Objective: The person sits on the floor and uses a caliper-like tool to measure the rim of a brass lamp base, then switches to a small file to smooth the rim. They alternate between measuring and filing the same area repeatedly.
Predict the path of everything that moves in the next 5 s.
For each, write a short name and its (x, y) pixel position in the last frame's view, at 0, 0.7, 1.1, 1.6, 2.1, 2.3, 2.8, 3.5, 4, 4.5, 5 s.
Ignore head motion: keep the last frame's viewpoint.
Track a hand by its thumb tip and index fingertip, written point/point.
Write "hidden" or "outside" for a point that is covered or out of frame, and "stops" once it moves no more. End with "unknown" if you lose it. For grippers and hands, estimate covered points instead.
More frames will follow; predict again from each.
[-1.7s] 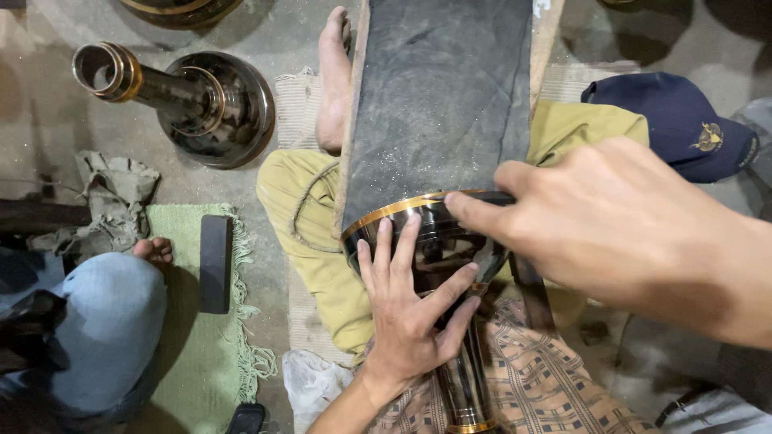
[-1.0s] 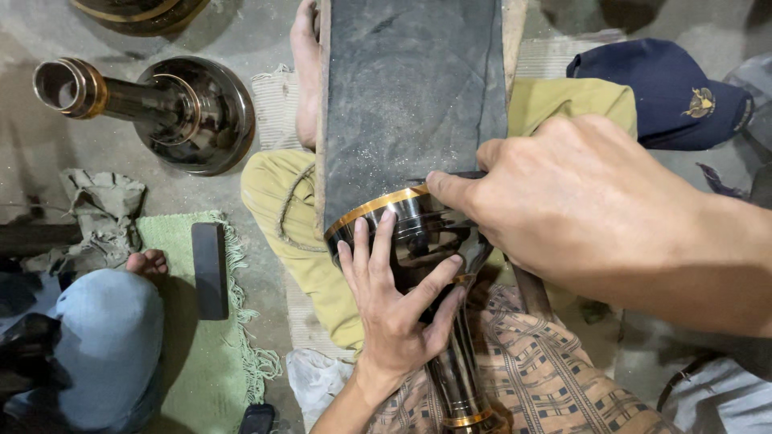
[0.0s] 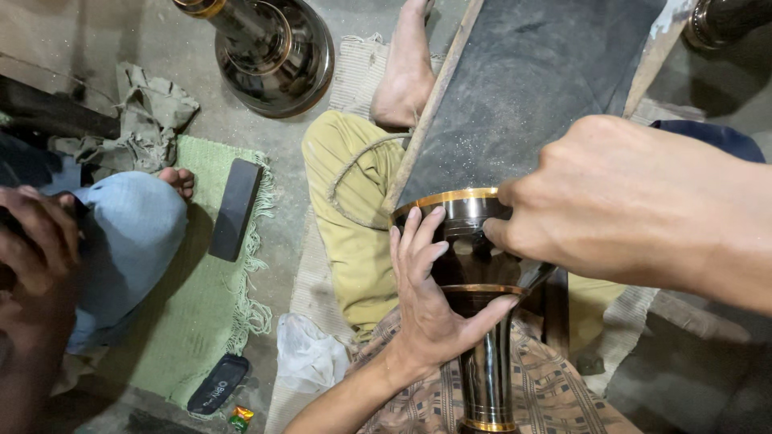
dark metal divider caliper: hidden hidden (627, 228) (645, 250) (645, 255) (641, 256) (637, 255) (633, 255) (630, 238) hidden hidden
left hand: (512, 301)/(444, 240) (496, 316)/(429, 274) (465, 360)/(480, 354) (492, 381)/(469, 348) (539, 295)/(547, 245) (535, 292)/(547, 239) (536, 293)/(547, 237) (535, 293)/(546, 238) (533, 291)/(544, 243) (499, 289)/(435, 257) (495, 293)/(409, 235)
right hand: (548, 232)/(559, 214) (552, 230)/(505, 216) (611, 262)/(552, 217) (618, 271)/(593, 202) (603, 268)/(592, 197) (601, 271)/(587, 199) (601, 272)/(589, 201) (601, 274)/(583, 206) (603, 265)/(570, 208) (570, 240)/(500, 216) (535, 229)/(501, 211)

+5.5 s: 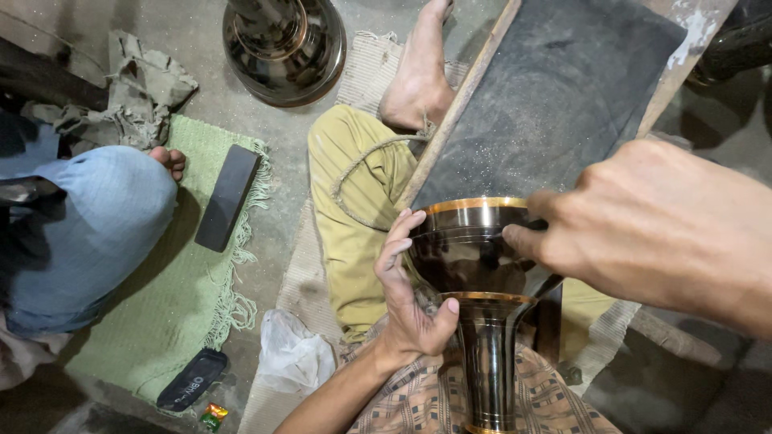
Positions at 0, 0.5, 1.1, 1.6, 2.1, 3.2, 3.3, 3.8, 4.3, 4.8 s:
dark glossy brass lamp base with gold bands: (484, 293) (483, 293) (469, 288) (463, 285) (463, 289) (522, 314) (522, 314) (457, 286) (459, 292) (477, 304)
dark metal divider caliper: hidden (599, 228) (697, 292) (686, 288) (655, 282) (592, 300) (584, 287) (438, 167) (406, 170) (564, 175)
left hand: (457, 295)/(410, 236) (427, 314)/(407, 297) (465, 380)/(486, 347) (474, 389)/(475, 340) (478, 384)/(480, 344) (545, 280)/(592, 266) (540, 281)/(568, 267) (469, 210)/(473, 199) (428, 208)/(430, 202) (541, 224)/(548, 206)
right hand: (548, 235)/(517, 213) (614, 244)/(537, 225) (657, 307)/(715, 248) (666, 307)/(700, 287) (681, 315)/(672, 272) (601, 294)/(600, 275) (601, 294)/(609, 262) (550, 250)/(547, 233) (558, 242)/(585, 212) (587, 238)/(594, 203)

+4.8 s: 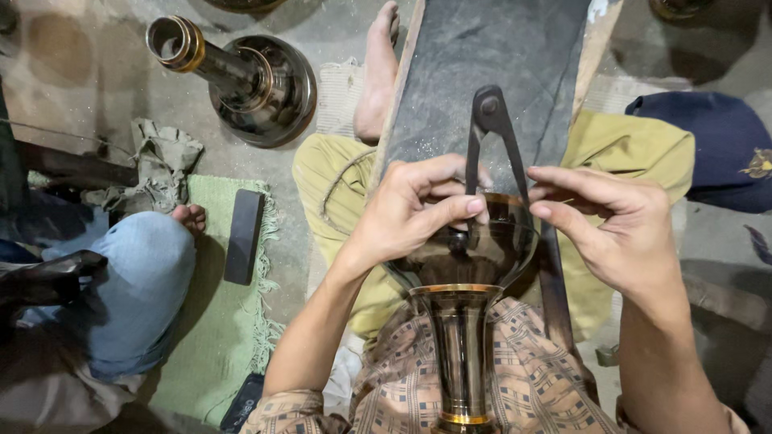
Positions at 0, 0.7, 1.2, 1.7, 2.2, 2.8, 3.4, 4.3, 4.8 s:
dark metal divider caliper: (496, 151) (506, 146) (512, 148) (514, 149) (556, 197) (559, 209) (486, 179) (442, 149) (467, 150)
left hand: (480, 202)/(486, 184) (485, 203)/(493, 186) (486, 204)/(495, 183) (484, 207)/(496, 180) (500, 230)/(521, 203) (501, 232)/(525, 209) (473, 213)/(474, 203) (434, 204)/(443, 203) (453, 205)/(461, 198)
right hand: (539, 206)/(536, 171) (539, 205)/(545, 181) (540, 206)/(547, 182) (539, 209)/(548, 183) (537, 234)/(546, 211) (532, 236)/(538, 215) (522, 286)/(521, 279) (495, 361)/(485, 321) (527, 205)/(526, 169)

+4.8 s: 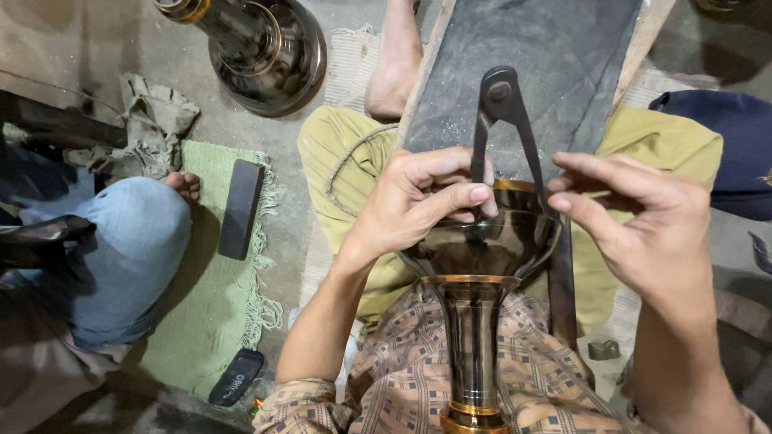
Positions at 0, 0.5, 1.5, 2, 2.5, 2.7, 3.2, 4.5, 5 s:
dark metal divider caliper: (504, 133) (509, 129) (562, 185) (558, 186) (399, 140) (388, 133) (418, 140) (497, 128) (499, 124)
left hand: (483, 191)/(492, 184) (486, 192)/(494, 187) (511, 219)/(534, 185) (506, 222)/(532, 187) (424, 185)/(426, 182) (411, 180)/(415, 172) (426, 192)/(432, 192) (476, 187)/(485, 185) (478, 185)/(490, 178)
right hand: (558, 196)/(562, 158) (551, 191)/(553, 167) (550, 224)/(554, 205) (551, 219)/(552, 200) (481, 345)/(469, 304) (484, 379)/(437, 340) (483, 365)/(469, 323) (544, 192)/(545, 167) (546, 191)/(547, 166)

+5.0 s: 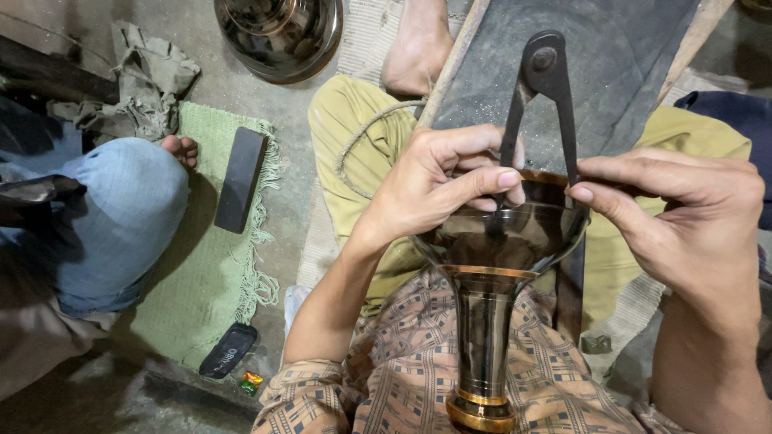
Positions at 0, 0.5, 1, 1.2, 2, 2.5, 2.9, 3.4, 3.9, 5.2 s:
dark glossy brass lamp base with gold bands: (487, 270) (487, 270) (487, 270) (487, 270) (487, 270) (487, 270) (487, 270) (487, 270) (450, 263) (471, 265)
dark metal divider caliper: (540, 108) (542, 111) (542, 109) (542, 109) (666, 171) (681, 178) (668, 183) (751, 140) (648, 224) (653, 213)
left hand: (513, 172)/(524, 166) (514, 175)/(521, 168) (512, 177)/(521, 171) (513, 176)/(522, 169) (535, 211)/(562, 177) (534, 219)/(565, 182) (526, 216)/(544, 189) (478, 230)/(464, 199) (436, 333)/(436, 299) (477, 351)/(490, 331)
right hand: (580, 184)/(586, 157) (579, 185)/(587, 159) (579, 186)/(585, 160) (580, 184)/(585, 160) (578, 220)/(584, 195) (574, 221)/(575, 195) (572, 216)/(575, 190) (644, 223)/(654, 215) (607, 259)/(605, 252) (603, 285)/(616, 278)

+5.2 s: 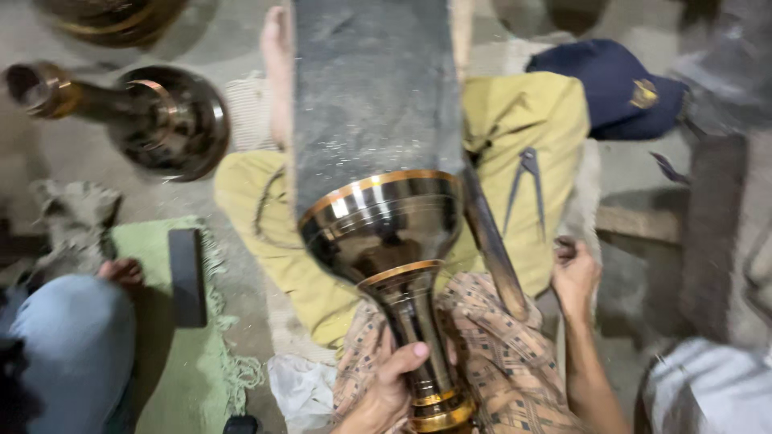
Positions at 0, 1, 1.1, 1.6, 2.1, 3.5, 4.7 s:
dark glossy brass lamp base with gold bands: (401, 271) (418, 265) (419, 266) (420, 267) (420, 268) (418, 267) (413, 264)
small file with orange handle: hidden (456, 184) (457, 185) (454, 188) (456, 187) (457, 201) (454, 206)
left hand: (422, 348)/(438, 325) (435, 341)/(455, 320) (436, 344)/(455, 322) (435, 345)/(455, 325) (436, 344)/(451, 317) (435, 345)/(453, 322) (437, 344)/(455, 329)
right hand: (545, 242)/(555, 231) (414, 202)/(419, 168) (414, 199)/(421, 161) (409, 201)/(411, 198) (407, 201)/(413, 205) (409, 218)/(422, 224) (409, 220)/(420, 227)

